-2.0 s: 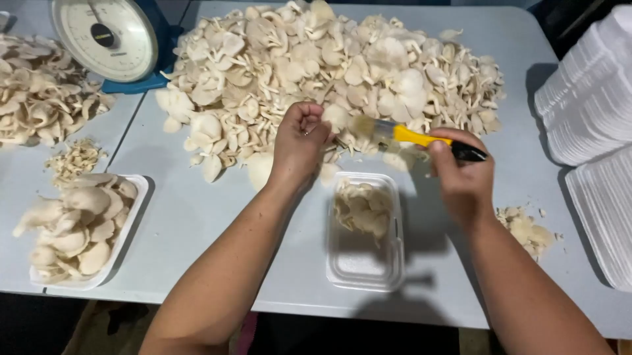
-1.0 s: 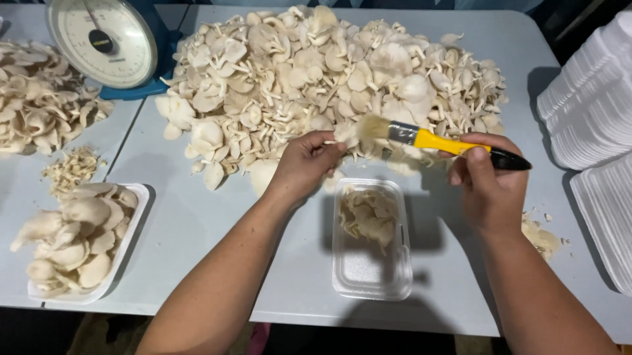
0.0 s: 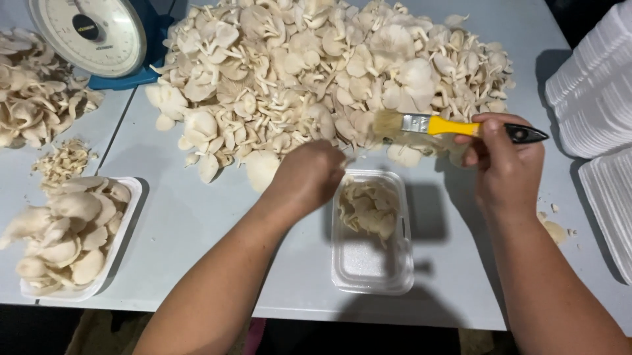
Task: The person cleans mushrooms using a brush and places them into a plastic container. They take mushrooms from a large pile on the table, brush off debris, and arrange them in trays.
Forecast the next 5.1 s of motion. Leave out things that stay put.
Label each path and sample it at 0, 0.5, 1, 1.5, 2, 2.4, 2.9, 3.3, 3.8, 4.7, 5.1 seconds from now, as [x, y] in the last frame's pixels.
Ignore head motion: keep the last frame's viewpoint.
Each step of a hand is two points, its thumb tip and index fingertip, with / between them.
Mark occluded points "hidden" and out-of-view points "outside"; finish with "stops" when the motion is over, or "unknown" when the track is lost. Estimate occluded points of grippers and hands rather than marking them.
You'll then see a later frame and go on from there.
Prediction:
yellow and black paintbrush: [450, 127] [450, 129] [450, 131] [439, 137] [434, 140] stops
round-capped oyster mushroom: hidden hidden [320, 122] [320, 122] [323, 118] [335, 123] [320, 106] stops
tiny white oyster mushroom: hidden hidden hidden hidden hidden hidden hidden hidden hidden [302, 122] [340, 132]
left hand: [341, 163]/[339, 179] [349, 196]/[369, 187] [288, 112]/[302, 105] [302, 128]/[312, 122] [319, 140]/[328, 131] [304, 135]/[317, 123] [315, 124]/[314, 119] [304, 126]/[306, 120] [300, 122]/[300, 124] [301, 123]/[301, 115] [332, 144]/[338, 118]
right hand: [488, 118]/[476, 121] [487, 120]/[475, 122] [487, 120]/[475, 123] [469, 128]/[459, 129] [461, 133]/[452, 134] [461, 134]/[454, 135] [460, 133]/[452, 135] [458, 136]/[451, 137] [458, 138]/[449, 140] [457, 139]/[450, 140] [473, 137]/[459, 133]

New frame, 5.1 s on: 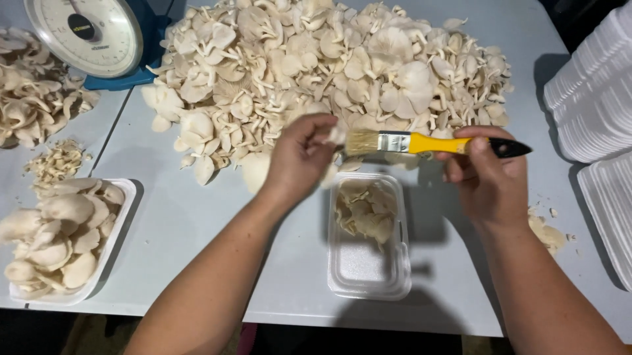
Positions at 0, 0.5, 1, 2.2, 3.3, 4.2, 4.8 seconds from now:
yellow and black paintbrush: [433, 145] [425, 140] [425, 140] [433, 138] [438, 135] [444, 133] [433, 134]
long-stemmed oyster mushroom: hidden hidden hidden hidden hidden [354, 121] [338, 122]
left hand: [329, 145]/[336, 120] [335, 138]/[340, 127] [331, 133]/[337, 130] [336, 155]/[339, 173] [344, 152]/[342, 164] [344, 119]/[342, 116] [333, 121]/[332, 105]
right hand: [472, 141]/[458, 136] [450, 145]/[442, 139] [450, 143]/[441, 136] [454, 138]/[447, 134] [462, 136]/[453, 131] [473, 135]/[463, 128] [466, 132]/[455, 129]

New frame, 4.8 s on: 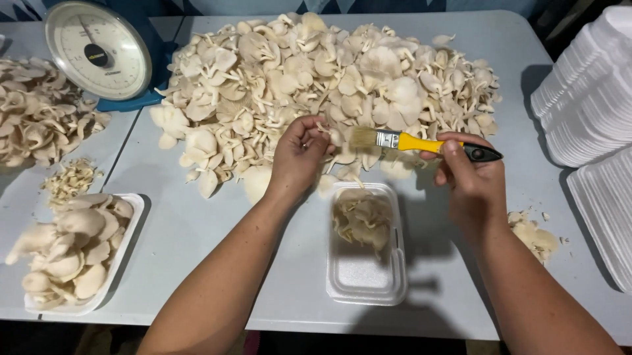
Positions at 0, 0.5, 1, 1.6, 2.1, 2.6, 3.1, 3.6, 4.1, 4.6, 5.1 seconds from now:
round-capped oyster mushroom: [318, 132] [318, 132] [318, 132] [318, 132] [318, 132] [318, 132] [318, 132] [316, 136] [323, 112] hidden hidden
long-stemmed oyster mushroom: [333, 136] [339, 145] [354, 188] [374, 245] stops
broad cream oyster mushroom: hidden hidden hidden hidden hidden hidden hidden hidden hidden [334, 136] [327, 125]
left hand: [327, 136]/[326, 121] [337, 144]/[331, 140] [389, 246]/[398, 249] [353, 171]/[377, 175] [343, 151]/[352, 149] [333, 127]/[333, 113] [310, 187]/[314, 189] [303, 181]/[302, 180] [311, 127]/[309, 110] [323, 128]/[323, 137] [305, 133]/[308, 133]
right hand: [450, 143]/[441, 140] [450, 148]/[439, 143] [450, 145]/[443, 140] [446, 146]/[439, 140] [446, 147]/[440, 141] [436, 149]/[434, 142] [437, 152]/[433, 147] [437, 153]/[433, 147] [431, 155]/[428, 149] [431, 157]/[429, 150] [456, 148]/[445, 146]

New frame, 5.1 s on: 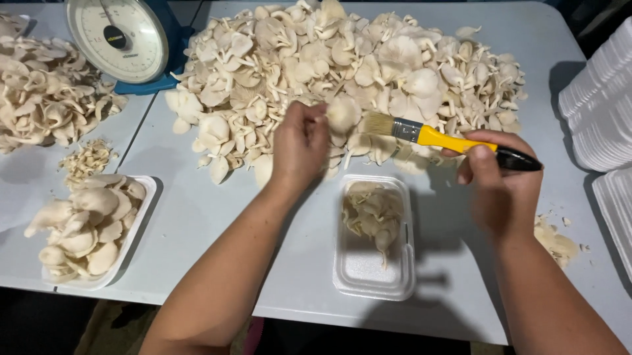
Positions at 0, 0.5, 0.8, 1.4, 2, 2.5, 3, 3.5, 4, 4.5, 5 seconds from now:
yellow and black paintbrush: [442, 141] [426, 148] [428, 152] [441, 141] [439, 143] [434, 146] [429, 151] [427, 153] [427, 155] [410, 159] [417, 159]
broad cream oyster mushroom: [342, 114] [348, 122] [355, 135] [349, 132] hidden hidden hidden hidden hidden hidden hidden
pale oyster mushroom: hidden hidden hidden hidden hidden hidden hidden hidden [309, 106] [339, 146] [351, 144]
left hand: [319, 121]/[322, 122] [327, 128]/[333, 112] [352, 147]/[349, 146] [345, 142]/[346, 137] [390, 189]/[381, 209] [408, 209]/[403, 203] [291, 85]/[290, 73] [307, 71]/[304, 62] [297, 116]/[298, 92] [328, 142]/[340, 131] [337, 149]/[341, 142]
right hand: [477, 144]/[465, 141] [447, 150]/[442, 144] [457, 159]/[447, 150] [457, 153]/[455, 142] [453, 154]/[453, 142] [450, 156]/[451, 145] [443, 155]/[443, 148] [440, 157]/[439, 148] [441, 160]/[441, 151] [437, 160]/[432, 153] [449, 161]/[438, 153]

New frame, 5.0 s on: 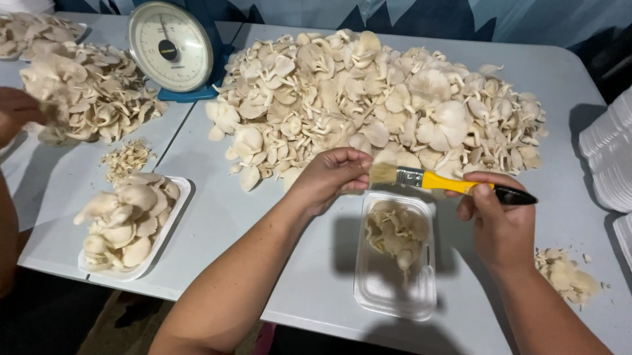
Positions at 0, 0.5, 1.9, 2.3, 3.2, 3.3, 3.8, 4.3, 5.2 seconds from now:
yellow and black paintbrush: [445, 183] [458, 176] [452, 178] [454, 177] [454, 178] [455, 178] [461, 179] [475, 172] [465, 173]
pale oyster mushroom: [381, 164] [378, 158] [382, 166] [394, 209] hidden hidden hidden hidden hidden
small round oyster mushroom: hidden hidden hidden hidden hidden hidden hidden [386, 129] [383, 193]
left hand: [367, 168]/[371, 162] [365, 168]/[367, 159] [374, 175]/[368, 171] [379, 214]/[381, 218] [380, 228]/[390, 229] [380, 198]/[389, 198] [393, 67]/[399, 61] [374, 128]/[385, 118] [382, 199]/[388, 191]
right hand: [478, 188]/[466, 180] [492, 180]/[479, 174] [470, 189]/[470, 179] [469, 188]/[471, 178] [469, 192]/[469, 179] [469, 186]/[468, 178] [472, 189]/[469, 179] [497, 183]/[494, 176] [492, 176]/[485, 170]

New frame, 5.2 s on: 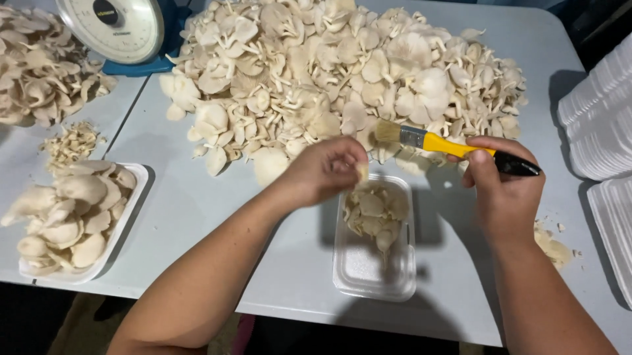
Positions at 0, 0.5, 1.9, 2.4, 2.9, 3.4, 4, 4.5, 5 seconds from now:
yellow and black paintbrush: [447, 148] [444, 150] [449, 151] [454, 152] [443, 153] [455, 146] [471, 137] [464, 140] [470, 138]
small round oyster mushroom: [361, 173] [373, 205] [373, 205] [373, 205] [373, 205] [373, 205] [373, 205] hidden hidden
small white oyster mushroom: hidden hidden hidden hidden [348, 138] [351, 133] [370, 176] hidden hidden
left hand: [360, 179]/[366, 171] [356, 192]/[358, 192] [351, 140]/[364, 139] [340, 65]/[344, 66] [338, 140]/[343, 125] [339, 140]/[335, 139] [381, 185]/[382, 178] [397, 205]/[388, 217] [385, 148]/[390, 150]
right hand: [476, 150]/[469, 143] [468, 152]/[461, 147] [462, 155]/[462, 147] [471, 162]/[468, 150] [477, 156]/[466, 153] [491, 147]/[476, 143] [506, 136]/[494, 136] [497, 142]/[484, 141] [499, 143]/[488, 139]

